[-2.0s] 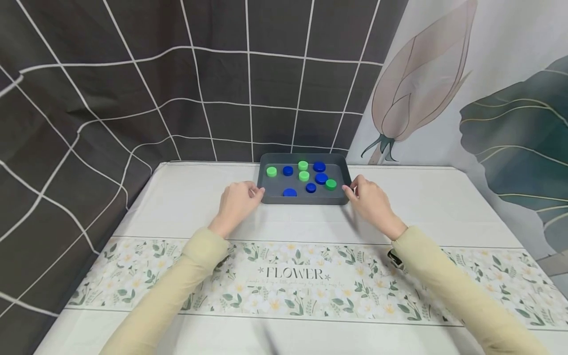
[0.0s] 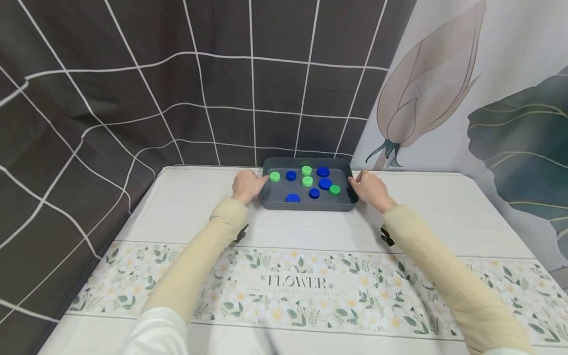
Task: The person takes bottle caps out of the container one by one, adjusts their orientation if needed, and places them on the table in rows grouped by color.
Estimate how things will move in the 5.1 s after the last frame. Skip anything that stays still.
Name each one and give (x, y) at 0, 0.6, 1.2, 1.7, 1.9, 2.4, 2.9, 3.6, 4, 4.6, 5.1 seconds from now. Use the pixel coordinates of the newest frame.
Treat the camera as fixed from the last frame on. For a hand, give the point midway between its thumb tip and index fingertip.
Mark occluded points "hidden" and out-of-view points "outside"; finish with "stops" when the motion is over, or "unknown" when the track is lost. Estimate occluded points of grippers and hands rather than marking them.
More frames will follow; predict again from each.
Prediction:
gray rectangular tray: (309, 184) (309, 184) (308, 184) (308, 185) (308, 187) (308, 192) (309, 197) (309, 202) (309, 206) (310, 210) (310, 211)
light green bottle cap: (307, 181) (307, 181) (307, 181) (307, 181) (307, 184) (308, 188) (308, 193) (308, 199) (308, 202) (309, 205) (309, 208)
large blue bottle cap: (293, 198) (293, 198) (293, 198) (293, 198) (292, 202) (292, 207) (293, 212) (293, 218) (293, 222) (293, 226) (293, 229)
left hand: (267, 182) (265, 186) (266, 187) (266, 188) (266, 191) (265, 194) (264, 198) (264, 202) (264, 205) (263, 210) (262, 213)
right hand: (360, 180) (358, 182) (358, 182) (359, 184) (359, 185) (360, 190) (362, 194) (363, 200) (364, 204) (365, 208) (366, 210)

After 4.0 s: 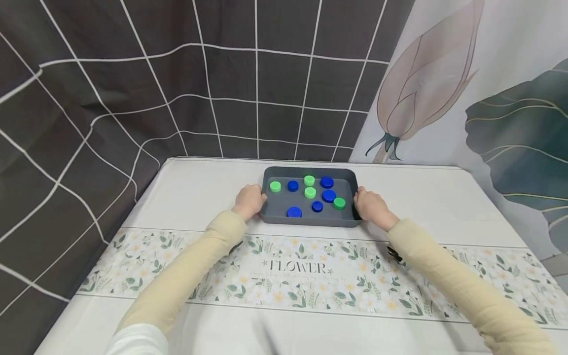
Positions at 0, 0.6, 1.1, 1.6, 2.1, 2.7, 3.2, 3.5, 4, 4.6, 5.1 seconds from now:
right hand: (363, 195) (364, 200) (365, 202) (365, 202) (366, 202) (366, 202) (365, 203) (365, 199) (365, 187) (344, 186) (329, 186)

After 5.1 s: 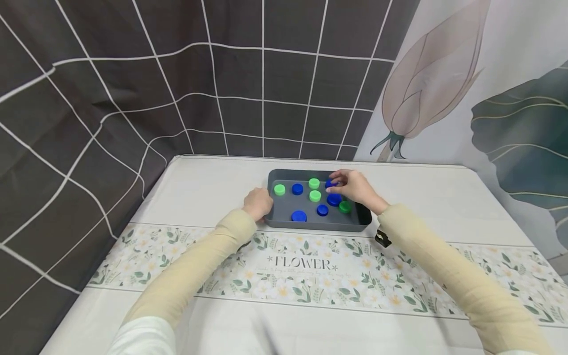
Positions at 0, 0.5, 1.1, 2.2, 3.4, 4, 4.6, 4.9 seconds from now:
light green bottle cap: (315, 196) (315, 196) (315, 196) (315, 196) (312, 188) (304, 195) (296, 207) (293, 211)
right hand: (334, 184) (326, 182) (318, 189) (317, 197) (314, 190) (305, 197) (297, 209) (293, 214)

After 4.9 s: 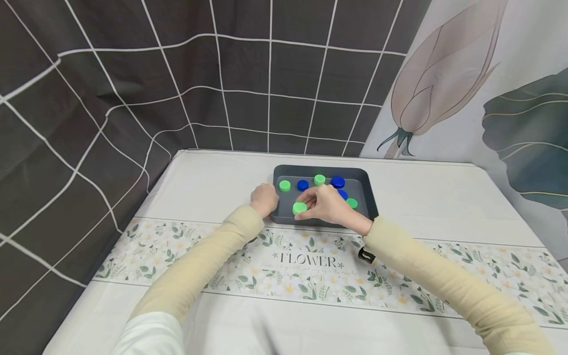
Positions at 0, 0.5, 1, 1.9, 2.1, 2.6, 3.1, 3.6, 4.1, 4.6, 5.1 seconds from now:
light green bottle cap: (299, 208) (292, 218) (288, 225) (284, 233) stops
right hand: (300, 212) (291, 222) (287, 229) (282, 238) (282, 239) (282, 240) (282, 240) (281, 241) (282, 239) (281, 231) (287, 214)

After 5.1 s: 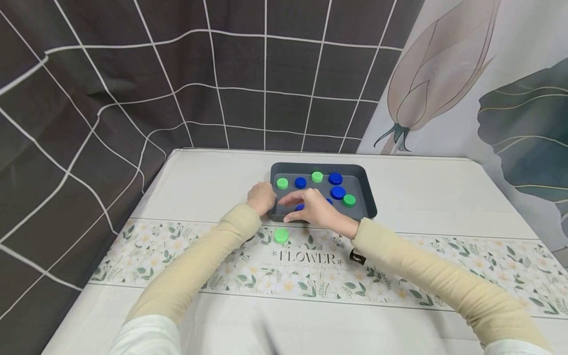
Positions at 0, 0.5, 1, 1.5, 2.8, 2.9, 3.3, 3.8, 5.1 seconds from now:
large blue bottle cap: (301, 208) (301, 208) (301, 208) (301, 208) (302, 211) (302, 211) (302, 210) (302, 207) (290, 216)
right hand: (285, 212) (292, 204) (299, 202) (305, 206) (307, 212) (307, 212) (307, 212) (306, 208) (294, 220)

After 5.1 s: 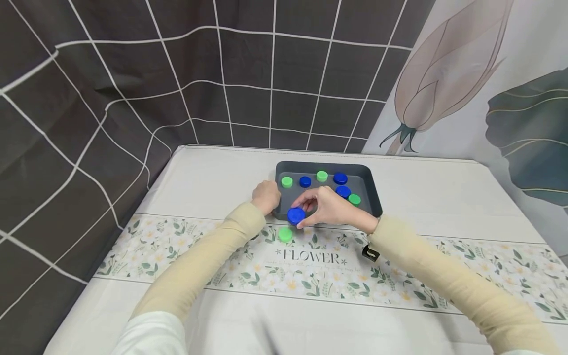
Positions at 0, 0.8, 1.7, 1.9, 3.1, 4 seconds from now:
large blue bottle cap: (296, 215) (287, 237) (285, 253) (285, 254) stops
right hand: (299, 219) (290, 242) (287, 255) (287, 257) (285, 262) (285, 263)

